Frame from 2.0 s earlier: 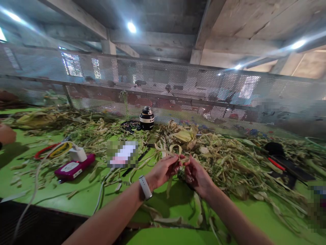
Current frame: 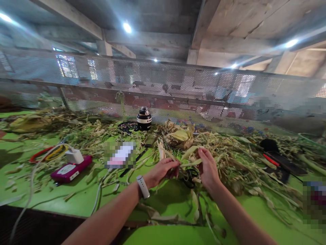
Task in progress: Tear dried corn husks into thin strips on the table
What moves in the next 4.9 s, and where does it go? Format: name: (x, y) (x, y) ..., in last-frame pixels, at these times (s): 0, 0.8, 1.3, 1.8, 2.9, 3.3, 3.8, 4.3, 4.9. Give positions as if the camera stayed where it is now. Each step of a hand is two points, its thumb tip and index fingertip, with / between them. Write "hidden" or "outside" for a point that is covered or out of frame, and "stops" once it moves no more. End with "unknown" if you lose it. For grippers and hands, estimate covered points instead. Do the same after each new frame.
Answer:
pale dried corn husk strips: (184, 161) (170, 155) (180, 161) (183, 161) (177, 157) (178, 158) (179, 163) (180, 159) (181, 156)
left hand: (180, 162)/(179, 166) (169, 152)/(170, 150) (179, 163)/(181, 160) (181, 166)/(180, 165) (175, 169)/(177, 170) (177, 170)/(177, 171) (181, 169)/(179, 166) (178, 165)/(177, 160) (178, 162)/(179, 159)
right hand: (198, 150)/(198, 151) (175, 167)/(178, 173) (186, 157)/(186, 161) (186, 157)/(188, 161) (180, 163)/(179, 166) (180, 162)/(179, 168) (182, 161)/(182, 167) (183, 160)/(183, 165) (185, 158)/(184, 162)

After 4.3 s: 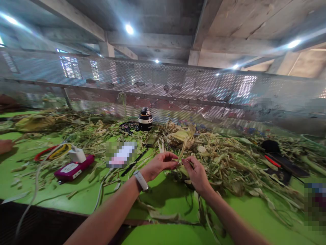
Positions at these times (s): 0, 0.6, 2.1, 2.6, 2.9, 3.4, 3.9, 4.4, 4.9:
left hand: (179, 165)/(178, 160) (178, 162)/(179, 159) (174, 153)/(173, 155) (174, 156)/(173, 160) (180, 162)/(180, 163) (177, 158)/(173, 156) (179, 160)/(174, 159) (181, 162)/(175, 160) (181, 162)/(176, 160)
right hand: (183, 160)/(183, 165) (186, 158)/(185, 162) (182, 160)/(182, 158) (177, 169)/(175, 171) (186, 159)/(183, 161) (187, 156)/(191, 153) (189, 159)/(186, 159) (183, 161)/(182, 163) (182, 162)/(182, 167)

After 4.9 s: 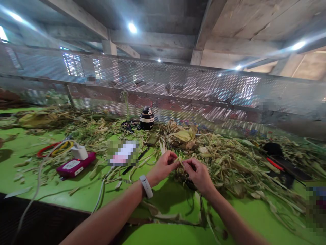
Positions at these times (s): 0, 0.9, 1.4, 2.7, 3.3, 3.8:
pale dried corn husk strips: (180, 161) (181, 164) (183, 167) (188, 176) stops
left hand: (183, 162)/(177, 159) (182, 165)/(179, 163) (181, 170)/(183, 166) (192, 180)/(185, 184) (187, 173)/(184, 179) (185, 170)/(183, 180)

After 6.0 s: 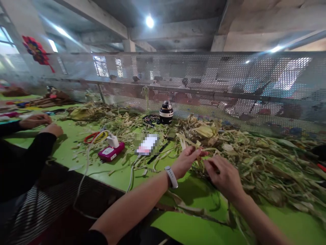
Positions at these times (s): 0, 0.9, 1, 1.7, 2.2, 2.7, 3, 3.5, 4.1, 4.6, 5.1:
pale dried corn husk strips: (202, 154) (198, 160) (198, 161) (207, 158) (206, 172) (211, 169) (210, 171) (206, 161) (206, 151) (199, 155) (197, 154)
left hand: (203, 149)/(204, 150) (205, 152)/(206, 155) (204, 152)/(204, 153) (209, 158)/(206, 165) (214, 175)/(207, 182) (215, 171)/(208, 178) (214, 174)/(210, 182) (210, 163)/(204, 169) (203, 153)/(205, 158) (204, 153)/(207, 151) (204, 153)/(203, 151)
right hand: (207, 162)/(207, 163) (197, 171)/(203, 179) (196, 172)/(202, 180) (209, 157)/(207, 160) (208, 161)/(205, 166) (210, 156)/(206, 160) (209, 155)/(207, 160) (209, 156)/(211, 168) (224, 152)/(223, 152) (197, 166)/(198, 170) (201, 161)/(200, 166)

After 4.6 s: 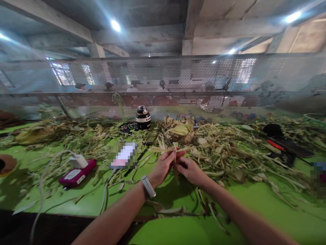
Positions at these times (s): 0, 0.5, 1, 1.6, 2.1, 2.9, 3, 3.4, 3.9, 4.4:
pale dried corn husk strips: (175, 154) (172, 153) (173, 154) (173, 158) (181, 154) (182, 159) (183, 159) (182, 161) (177, 153) (174, 154)
left hand: (178, 152)/(181, 149) (177, 152)/(177, 150) (177, 150)/(178, 151) (176, 150)/(176, 151) (184, 158)/(184, 163) (188, 166)/(183, 173) (188, 167)/(184, 174) (186, 159)/(181, 170) (177, 152)/(181, 156) (175, 150)/(175, 156)
right hand: (174, 166)/(176, 169) (176, 160)/(177, 165) (174, 162)/(178, 168) (174, 166)/(180, 173) (182, 153)/(178, 153) (179, 158)/(178, 157) (179, 158)/(179, 157) (189, 147)/(192, 162) (183, 155)/(189, 165) (180, 157)/(185, 167)

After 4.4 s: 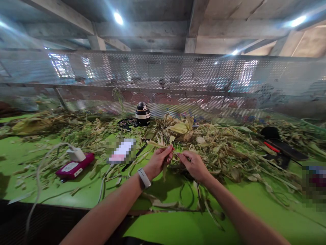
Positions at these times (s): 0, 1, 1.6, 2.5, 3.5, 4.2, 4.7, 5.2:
pale dried corn husk strips: (172, 151) (174, 148) (173, 151) (170, 145) (171, 148) (177, 148) (178, 149) (174, 149)
left hand: (174, 147)/(174, 153) (174, 149)/(174, 145) (171, 145)/(173, 140) (165, 143)/(163, 144) (171, 146)/(172, 143) (181, 157)/(181, 152) (180, 157)/(179, 153) (178, 154)/(174, 149)
right hand: (179, 154)/(183, 165) (198, 143)/(197, 142) (177, 163)/(177, 164) (189, 146)/(188, 143) (180, 155)/(177, 156) (185, 150)/(184, 154) (184, 149)/(185, 153) (181, 152)/(184, 150)

